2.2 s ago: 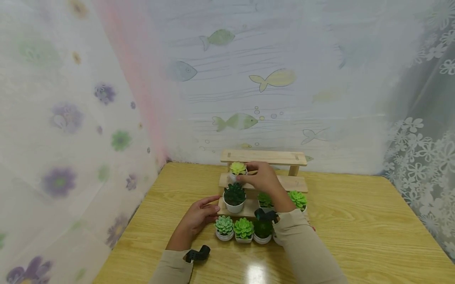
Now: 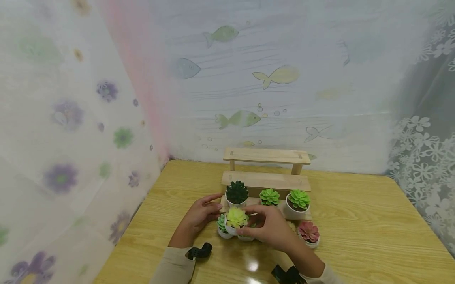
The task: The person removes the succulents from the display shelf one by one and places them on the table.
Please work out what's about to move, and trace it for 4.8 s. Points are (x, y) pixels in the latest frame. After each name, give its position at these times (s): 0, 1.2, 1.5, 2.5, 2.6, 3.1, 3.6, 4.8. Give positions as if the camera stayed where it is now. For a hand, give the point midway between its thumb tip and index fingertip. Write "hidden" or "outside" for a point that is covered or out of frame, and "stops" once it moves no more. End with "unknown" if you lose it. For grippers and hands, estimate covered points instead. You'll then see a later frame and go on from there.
yellow succulent in round white pot: (236, 220) (227, 254) (229, 252) (229, 248) stops
right hand: (237, 219) (229, 256) (232, 256) (237, 252) (238, 249) (256, 222) (286, 196) (296, 201)

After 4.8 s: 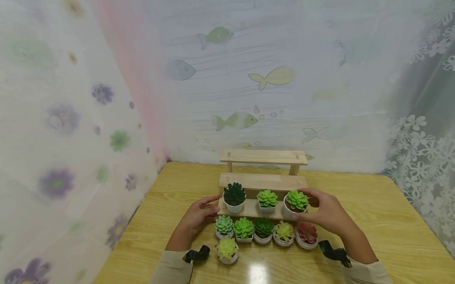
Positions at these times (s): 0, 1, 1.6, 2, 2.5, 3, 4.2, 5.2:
bright green succulent in round white pot: (296, 204) (296, 203) (295, 202) (287, 206) (274, 220) (261, 236) (253, 250) (251, 251)
right hand: (293, 202) (294, 203) (293, 202) (283, 206) (270, 221) (257, 236) (250, 251) (250, 251)

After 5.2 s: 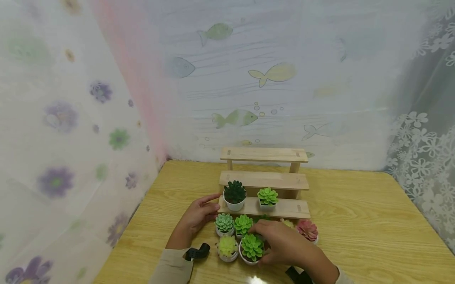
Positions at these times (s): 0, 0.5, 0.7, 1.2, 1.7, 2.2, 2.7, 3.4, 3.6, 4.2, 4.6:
right hand: (250, 248) (252, 246) (255, 241) (259, 230) (261, 220) (265, 208) (270, 194) (265, 192) (264, 194) (263, 199) (263, 200)

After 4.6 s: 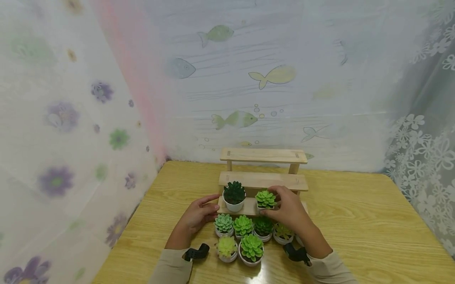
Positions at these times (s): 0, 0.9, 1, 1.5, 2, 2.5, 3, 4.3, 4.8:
bright green succulent in square white pot: (266, 201) (269, 199) (269, 200) (271, 208) (274, 219) (279, 228) (283, 239) (277, 251) (276, 252)
right hand: (262, 201) (264, 199) (264, 200) (265, 208) (268, 220) (273, 228) (278, 238) (273, 250) (274, 251)

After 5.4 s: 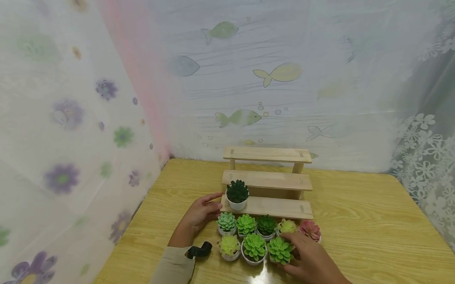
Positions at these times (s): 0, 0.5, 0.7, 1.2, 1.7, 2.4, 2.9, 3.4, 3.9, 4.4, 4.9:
right hand: (278, 250) (280, 250) (280, 250) (278, 241) (271, 214) (251, 197) (241, 196) (236, 194) stops

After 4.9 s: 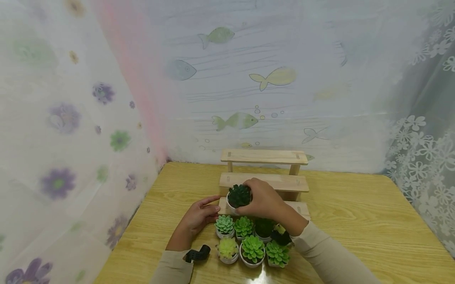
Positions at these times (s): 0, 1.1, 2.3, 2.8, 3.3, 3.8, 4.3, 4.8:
dark green succulent in round white pot: (239, 198) (271, 200) (301, 222) (305, 237) (309, 246) (305, 253) stops
right hand: (236, 199) (267, 200) (295, 222) (299, 235) (303, 246) (298, 253) stops

